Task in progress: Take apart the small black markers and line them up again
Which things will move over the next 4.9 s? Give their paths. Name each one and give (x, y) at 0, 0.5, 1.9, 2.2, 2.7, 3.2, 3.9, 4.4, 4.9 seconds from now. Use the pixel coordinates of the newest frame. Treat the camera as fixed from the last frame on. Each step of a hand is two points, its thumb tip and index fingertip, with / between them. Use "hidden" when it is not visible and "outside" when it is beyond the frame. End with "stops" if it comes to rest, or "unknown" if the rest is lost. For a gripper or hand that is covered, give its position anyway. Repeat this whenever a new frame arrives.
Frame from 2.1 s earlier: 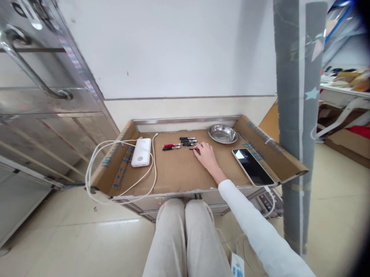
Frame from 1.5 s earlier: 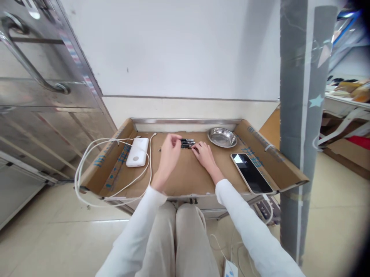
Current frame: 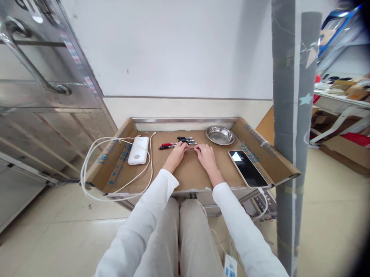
small black marker: (188, 144) (189, 144) (174, 146) (169, 148) stops
left hand: (187, 148)/(190, 149) (188, 149)/(191, 148) (180, 147)/(179, 145) (173, 150)/(173, 148) (175, 151)/(177, 148) (185, 145)/(188, 144) (185, 145)/(187, 146) (188, 146)/(190, 146) (187, 146)/(192, 140)
right hand: (197, 148)/(195, 150) (194, 149)/(192, 149) (192, 154)/(189, 141) (191, 148)/(186, 142) (194, 146)/(191, 141) (191, 146)/(194, 146) (195, 146)/(194, 147) (199, 144)/(195, 144) (195, 145)/(192, 145)

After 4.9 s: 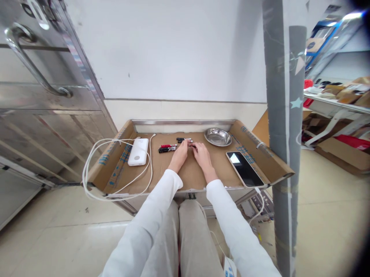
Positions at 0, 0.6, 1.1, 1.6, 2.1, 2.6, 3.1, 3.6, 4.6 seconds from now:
small black marker: (189, 144) (189, 154) (185, 151) (170, 152) (166, 153) stops
left hand: (185, 147)/(191, 142) (191, 155)/(192, 153) (185, 154)/(187, 150) (175, 152)/(175, 149) (172, 156)/(174, 152) (179, 153)/(181, 149) (181, 148)/(183, 149) (189, 151)/(189, 151) (191, 142)/(191, 136)
right hand: (194, 147)/(191, 146) (199, 149)/(197, 147) (196, 151)/(192, 148) (190, 154)/(187, 144) (189, 145)/(185, 139) (192, 147)/(190, 146) (194, 148)/(193, 149) (194, 148)/(191, 150) (202, 145)/(198, 144)

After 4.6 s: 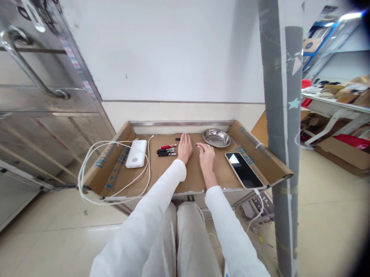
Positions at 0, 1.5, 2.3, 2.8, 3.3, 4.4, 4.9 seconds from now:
small black marker: (182, 139) (166, 155) (165, 158) (165, 158) (165, 158) (186, 147) (186, 151)
left hand: (189, 143)/(189, 137) (172, 158)/(172, 154) (187, 161)/(190, 162) (187, 161)/(189, 162) (179, 158)/(179, 156) (187, 148)/(186, 147) (181, 147)/(181, 143)
right hand: (200, 146)/(196, 145) (193, 160)/(192, 150) (196, 158)/(193, 154) (196, 158)/(193, 154) (196, 158)/(193, 154) (190, 153)/(185, 144) (190, 151)/(187, 149)

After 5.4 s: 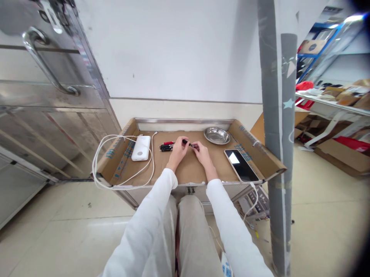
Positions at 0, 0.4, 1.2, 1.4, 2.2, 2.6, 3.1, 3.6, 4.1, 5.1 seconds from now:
small black marker: (168, 150) (168, 150) (168, 150) (168, 150) (168, 150) (168, 150) (168, 150) (168, 150) (187, 146) (185, 143)
left hand: (188, 143)/(187, 139) (184, 141)/(185, 138) (184, 141)/(186, 140) (188, 145)/(191, 145) (192, 153)/(194, 154) (189, 146)/(191, 145) (186, 143)/(188, 139) (173, 152)/(172, 149) (190, 148)/(189, 147) (182, 142)/(183, 139)

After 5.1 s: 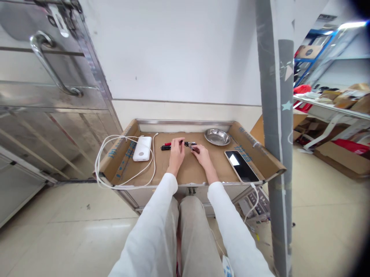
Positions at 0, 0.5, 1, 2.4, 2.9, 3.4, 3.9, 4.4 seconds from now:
small black marker: (167, 148) (167, 148) (167, 148) (167, 148) (167, 148) (168, 148) (183, 146) (189, 147)
left hand: (183, 143)/(184, 140) (178, 142)/(180, 140) (178, 142)/(179, 141) (187, 147)/(188, 148) (186, 147)/(188, 148) (174, 151)/(174, 147) (184, 148)/(183, 146) (190, 148)/(188, 143)
right hand: (192, 151)/(191, 148) (192, 149)/(190, 150) (192, 148)/(191, 148) (193, 148)/(190, 145) (196, 148)/(192, 147) (196, 149)/(196, 141) (197, 150)/(194, 145) (193, 152)/(189, 148)

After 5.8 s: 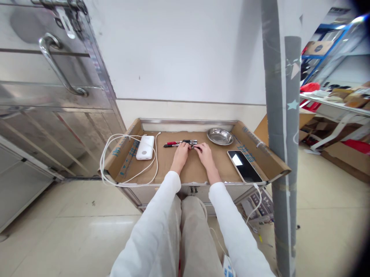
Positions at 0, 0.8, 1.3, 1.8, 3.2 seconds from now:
small black marker: (171, 146) (171, 146) (171, 146) (171, 146) (190, 145)
left hand: (188, 148)/(191, 149) (187, 148)/(187, 147) (187, 147)/(187, 148) (174, 148)/(176, 145) (194, 146)/(190, 141)

